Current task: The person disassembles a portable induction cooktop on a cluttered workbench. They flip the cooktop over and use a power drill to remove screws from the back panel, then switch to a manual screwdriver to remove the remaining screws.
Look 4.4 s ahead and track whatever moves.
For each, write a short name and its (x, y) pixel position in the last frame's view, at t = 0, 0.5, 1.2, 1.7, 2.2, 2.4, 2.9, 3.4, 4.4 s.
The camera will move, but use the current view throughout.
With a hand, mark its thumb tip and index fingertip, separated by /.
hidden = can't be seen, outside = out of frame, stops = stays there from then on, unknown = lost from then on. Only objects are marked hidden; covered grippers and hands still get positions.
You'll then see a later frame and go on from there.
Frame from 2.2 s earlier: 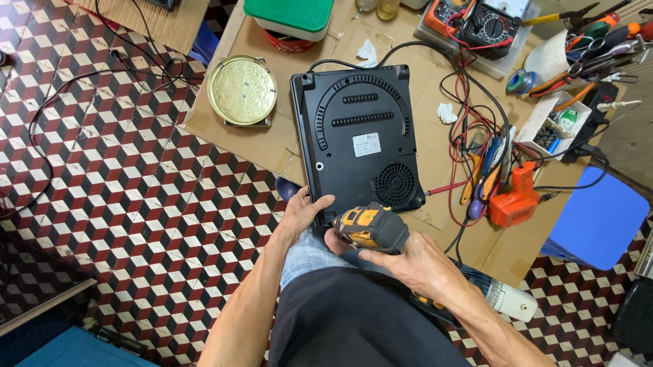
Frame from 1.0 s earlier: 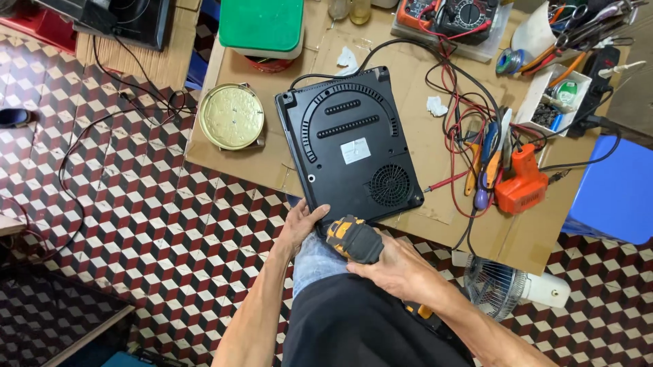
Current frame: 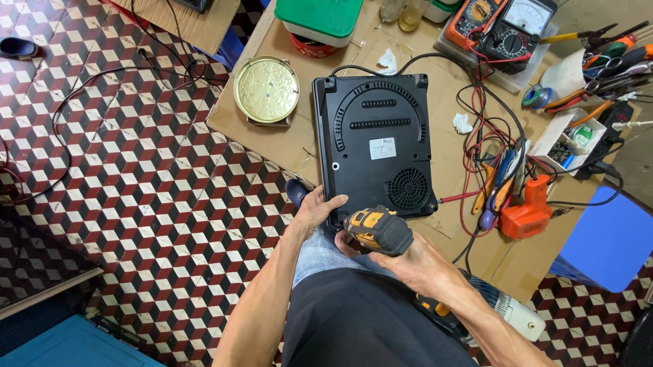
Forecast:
yellow and black cordless drill: (379, 231) (383, 227) (393, 226) (475, 249) (598, 288) (606, 303) (551, 277) (534, 262) hidden
left hand: (345, 198)/(339, 188) (345, 197)/(341, 188) (347, 199)/(341, 188) (350, 201)/(346, 190) (355, 198)/(349, 189) (353, 198)/(348, 191) (351, 193)/(342, 187) (341, 193)/(337, 183) (343, 197)/(319, 187)
right hand: (373, 258)/(376, 240) (372, 253)/(374, 237) (380, 256)/(384, 238) (436, 277)/(435, 271) (544, 283)/(541, 271) (572, 292)/(571, 281) (550, 268)/(541, 259) (503, 258)/(496, 263) (269, 99)/(269, 90)

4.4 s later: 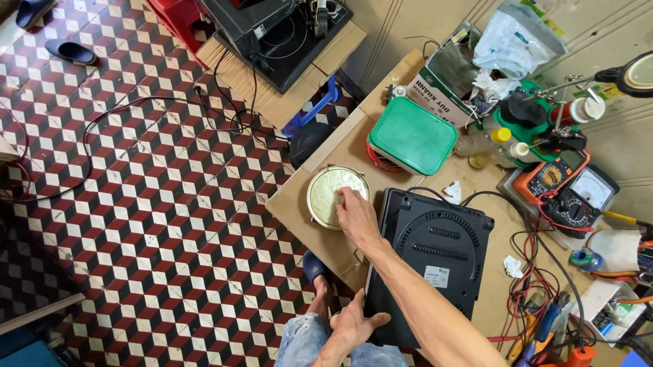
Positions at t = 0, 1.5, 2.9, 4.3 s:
black portable induction cooktop: (431, 273) (463, 301) (453, 286) (486, 292)
left hand: (387, 320)/(357, 291) (397, 324)/(373, 294) (378, 319)/(364, 286) (406, 302)/(404, 280)
right hand: (338, 204)/(339, 193) outside (481, 315)/(472, 320) (493, 341)/(486, 343)

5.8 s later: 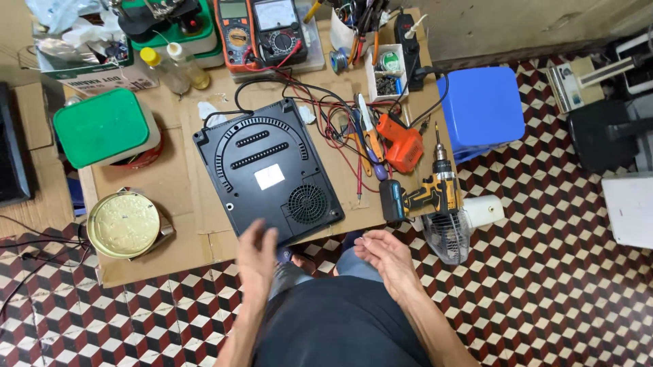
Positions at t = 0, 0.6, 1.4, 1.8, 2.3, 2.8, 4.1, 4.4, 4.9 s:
yellow and black cordless drill: (433, 194) (433, 194) (435, 186) (507, 198) (448, 263) (428, 271) (381, 244) (364, 230) (350, 228)
left hand: (273, 231)/(260, 220) (371, 237)/(374, 235) (332, 230)/(334, 228) (335, 204)/(339, 204) (334, 232)/(345, 229) (333, 233)/(345, 233) (332, 223)/(338, 217) (321, 230)/(328, 225) (296, 234)/(304, 237)
right hand: (366, 239)/(363, 235) (393, 225)/(384, 226) (421, 182)/(415, 183) (484, 211)/(480, 209) (442, 296)/(434, 286) (443, 297)/(423, 286) (388, 268)/(379, 232) (378, 249)/(386, 242) (363, 245)/(363, 230)

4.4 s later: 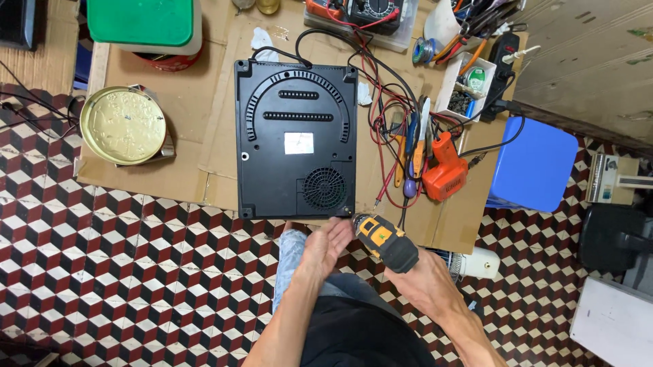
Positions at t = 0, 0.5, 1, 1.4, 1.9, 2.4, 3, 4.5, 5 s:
black portable induction cooktop: (296, 140) (298, 139) (291, 139) (288, 141) (286, 144) (286, 143) (286, 144) (282, 145) (275, 149)
yellow and black cordless drill: (386, 243) (373, 233) (365, 234) (366, 229) (372, 225) (373, 219) (374, 224) (370, 223) (406, 201)
left hand: (333, 218)/(341, 218) (306, 210)/(310, 216) (303, 209)/(306, 214) (300, 209)/(304, 215) (302, 208)/(306, 213) (302, 208)/(306, 214) (303, 209)/(306, 214) (299, 208)/(303, 214) (292, 206)/(294, 216)
right hand: (389, 268)/(400, 265) (377, 256)/(382, 242) (367, 255)/(371, 235) (374, 255)/(379, 242) (380, 253)/(379, 213) (384, 248)/(384, 204) (393, 249)/(373, 212) (398, 242)/(372, 204) (414, 230)/(415, 205)

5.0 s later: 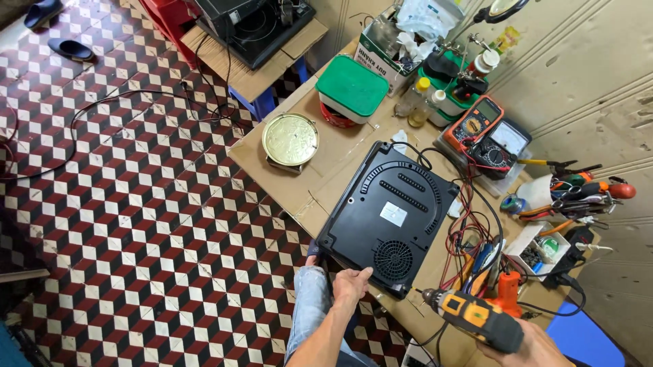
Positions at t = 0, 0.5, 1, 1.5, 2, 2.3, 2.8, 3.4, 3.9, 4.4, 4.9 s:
black portable induction cooktop: (390, 216) (395, 213) (398, 213) (399, 214) (397, 212) (405, 217) (395, 216) (391, 213) (400, 220) (402, 212) (401, 214)
yellow and black cordless drill: (480, 319) (434, 316) (437, 333) (378, 276) (390, 285) (507, 350) outside outside stops
purple-handled screwdriver: (469, 305) (469, 305) (469, 305) (469, 305) (469, 305) (469, 305) (469, 305) (469, 305) (474, 308) (482, 315) (365, 256)
left hand: (370, 269)/(365, 278) (338, 255)/(323, 235) (341, 249)/(327, 235) (339, 250)/(327, 234) (338, 250)/(326, 236) (347, 251)/(334, 238) (341, 249)/(325, 237) (341, 249)/(328, 240) (343, 255)/(328, 241) (348, 249)/(336, 237) (342, 251)/(332, 244)
right hand: (481, 349)/(487, 327) (418, 336)/(429, 315) (414, 349)/(425, 336) (368, 299)/(376, 303) (380, 305)/(387, 304) (475, 343)/(479, 334) outside (502, 338)/(496, 344) (474, 299)/(494, 292) (482, 320)/(491, 313) (359, 254)/(368, 247)

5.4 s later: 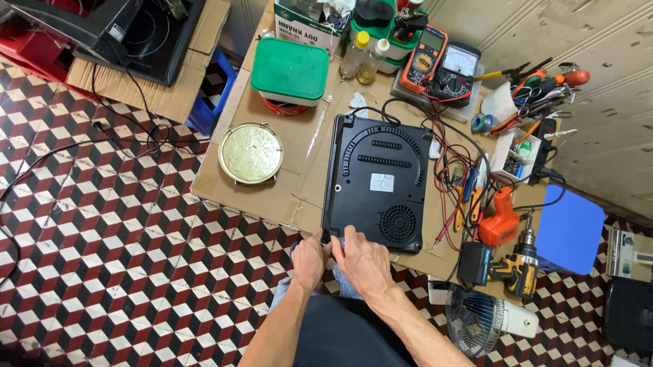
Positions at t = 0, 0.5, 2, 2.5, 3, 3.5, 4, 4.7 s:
purple-handled screwdriver: (342, 243) hidden hidden hidden hidden (404, 263) (374, 256) hidden
left hand: (330, 243)/(321, 231) (329, 241)/(321, 229) (322, 240)/(320, 225) (325, 242)/(320, 226) (333, 242)/(323, 226) (343, 248)/(323, 237) (341, 246)/(323, 231) (332, 243)/(327, 235)
right hand: (335, 241)/(351, 245) (331, 260)/(336, 244) (342, 256)/(335, 243) (327, 251)/(341, 244) (342, 255)/(342, 247) (400, 263)/(404, 255) (370, 256)/(373, 250) (338, 252)/(330, 234)

